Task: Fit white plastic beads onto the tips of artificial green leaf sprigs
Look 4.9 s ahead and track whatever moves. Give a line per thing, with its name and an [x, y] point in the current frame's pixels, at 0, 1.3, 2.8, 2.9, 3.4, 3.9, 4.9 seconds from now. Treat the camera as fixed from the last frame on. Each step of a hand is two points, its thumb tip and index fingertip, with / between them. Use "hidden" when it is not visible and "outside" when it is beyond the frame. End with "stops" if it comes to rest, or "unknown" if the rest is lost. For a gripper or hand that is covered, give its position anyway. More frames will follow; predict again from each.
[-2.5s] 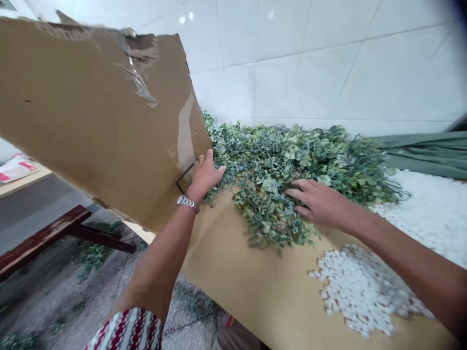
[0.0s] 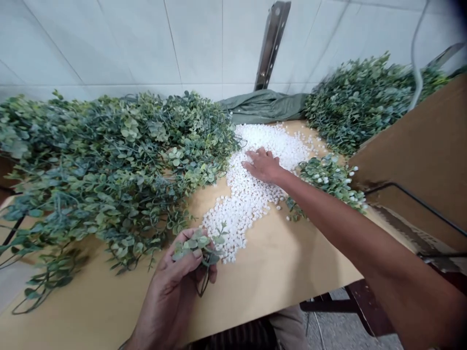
artificial green leaf sprig: [198, 251] [233, 303] [246, 305] [247, 304] [247, 301] [247, 297] [250, 284]
white plastic bead: hidden [240, 280] [260, 270] stops
left hand: [206, 248]/[201, 235] [254, 288]/[247, 287] [263, 280]/[265, 302] [263, 278]/[265, 299] [261, 275]/[262, 298] [259, 283]/[262, 304] [259, 278]/[267, 304]
right hand: [244, 163]/[247, 155] [248, 284]/[243, 289] [263, 270]/[266, 273] [263, 270]/[266, 271] [264, 266]/[268, 276] [264, 273]/[263, 279] [269, 276]/[264, 281]

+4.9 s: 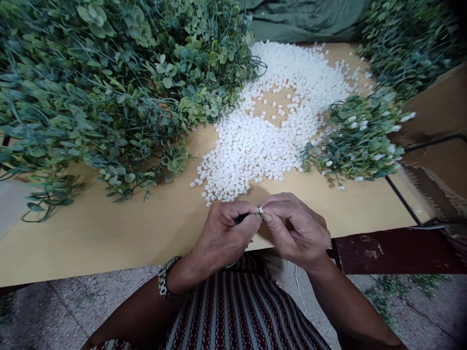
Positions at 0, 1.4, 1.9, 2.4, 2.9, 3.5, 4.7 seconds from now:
artificial green leaf sprig: [244, 222] [263, 214] [260, 210] [268, 210] [271, 219] [252, 219] [262, 231]
white plastic bead: hidden hidden hidden hidden hidden [296, 190] [278, 203]
left hand: [254, 217]/[259, 239] [276, 226]/[268, 188] [259, 215]/[257, 176] [267, 212]/[269, 184] [280, 209]/[275, 206] [268, 204]/[262, 209] [274, 214]/[275, 213]
right hand: [265, 216]/[259, 219] [290, 202]/[289, 202] [297, 203]/[293, 201] [282, 201]/[274, 205] [280, 207]/[277, 211] [294, 192]/[288, 194] [281, 203]/[279, 205]

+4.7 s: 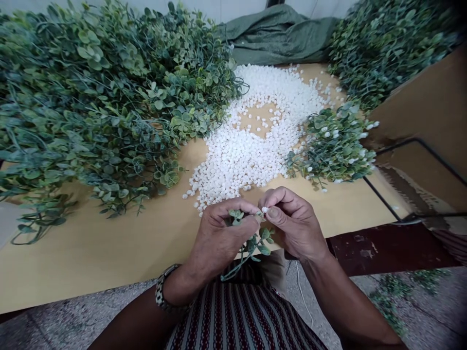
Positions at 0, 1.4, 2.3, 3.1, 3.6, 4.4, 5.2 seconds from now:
artificial green leaf sprig: [250, 237] [246, 227] [247, 225] [251, 237] [236, 231] [236, 236] [239, 237]
white plastic bead: [264, 209] [252, 202] hidden hidden hidden [250, 213] hidden
left hand: [260, 219]/[261, 219] [250, 208]/[256, 218] [250, 213]/[250, 223] [251, 224]/[256, 237] [237, 207]/[237, 216] [246, 203]/[247, 210] [238, 208]/[246, 216]
right hand: [265, 209]/[266, 211] [254, 205]/[255, 207] [257, 209]/[250, 202] [264, 219]/[260, 223] [252, 187]/[246, 193] [248, 197]/[253, 200] [247, 198]/[249, 203]

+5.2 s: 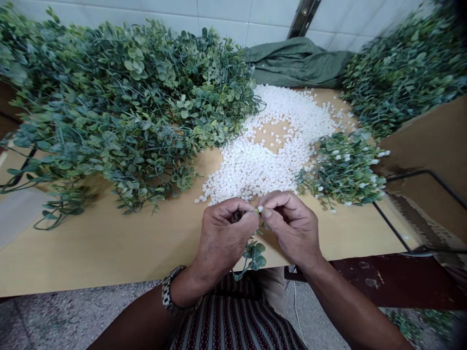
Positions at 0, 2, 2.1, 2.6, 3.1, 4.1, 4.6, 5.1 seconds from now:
artificial green leaf sprig: hidden hidden hidden [178, 179] [196, 176] [204, 172] [238, 128] [254, 114]
left hand: [253, 219]/[261, 228] [182, 198]/[187, 192] [173, 199]/[177, 195] [158, 196]/[158, 179] [154, 190]/[161, 170] [198, 183]/[196, 184] [139, 176]/[144, 191] [122, 188]/[145, 176]

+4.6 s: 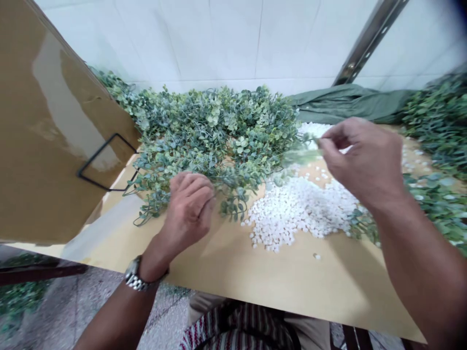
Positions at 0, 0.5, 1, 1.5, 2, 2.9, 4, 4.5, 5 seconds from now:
artificial green leaf sprig: [292, 163] [309, 153] [316, 148] [369, 161] [327, 247] [300, 244] [291, 243] [290, 245] [297, 251]
white plastic bead: [317, 257] [317, 257] [317, 257] [317, 257] hidden hidden hidden [330, 251] [321, 250]
left hand: [214, 196]/[216, 207] [196, 202]/[210, 195] [257, 166]/[268, 161] [233, 143]/[228, 151] [333, 244]/[322, 244] [318, 271]/[311, 260] [314, 242]/[301, 239] [313, 249]/[305, 248] [319, 255]/[312, 260]
right hand: [323, 143]/[319, 148] [338, 150]/[340, 154] [347, 140]/[348, 145] [409, 146]/[422, 149] [360, 223]/[353, 224] [314, 249]/[315, 265] [326, 257]/[315, 256] [331, 251]/[333, 261] [323, 248]/[319, 255]

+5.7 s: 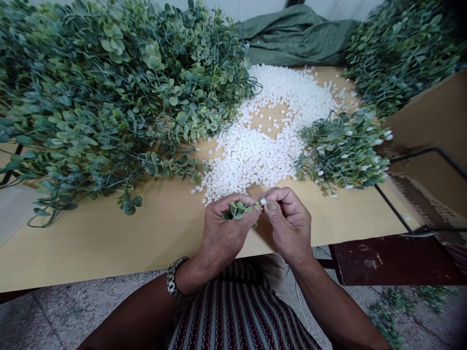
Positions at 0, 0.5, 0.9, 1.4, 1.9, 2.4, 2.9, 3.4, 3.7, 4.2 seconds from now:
artificial green leaf sprig: [239, 210] [240, 208] [242, 210] [243, 211] [247, 212] [249, 209] [250, 208] [254, 215] [250, 219] [233, 204]
white plastic bead: [263, 201] [262, 202] [262, 204] [263, 204] [264, 206] [271, 207] hidden hidden hidden [260, 210]
left hand: [258, 208]/[257, 213] [256, 208]/[255, 215] [258, 209]/[258, 216] [258, 210]/[259, 221] [261, 213]/[264, 221] [266, 213]/[267, 217] [265, 210]/[265, 216] [270, 221]/[266, 222] [268, 221]/[263, 226] [249, 200]/[244, 205]
right hand: [267, 200]/[266, 206] [266, 204]/[265, 209] [266, 208]/[264, 210] [266, 208]/[264, 212] [268, 212]/[261, 213] [276, 210]/[272, 203] [271, 219]/[265, 205] [273, 210]/[272, 217] [273, 215]/[270, 223] [278, 186]/[273, 192]

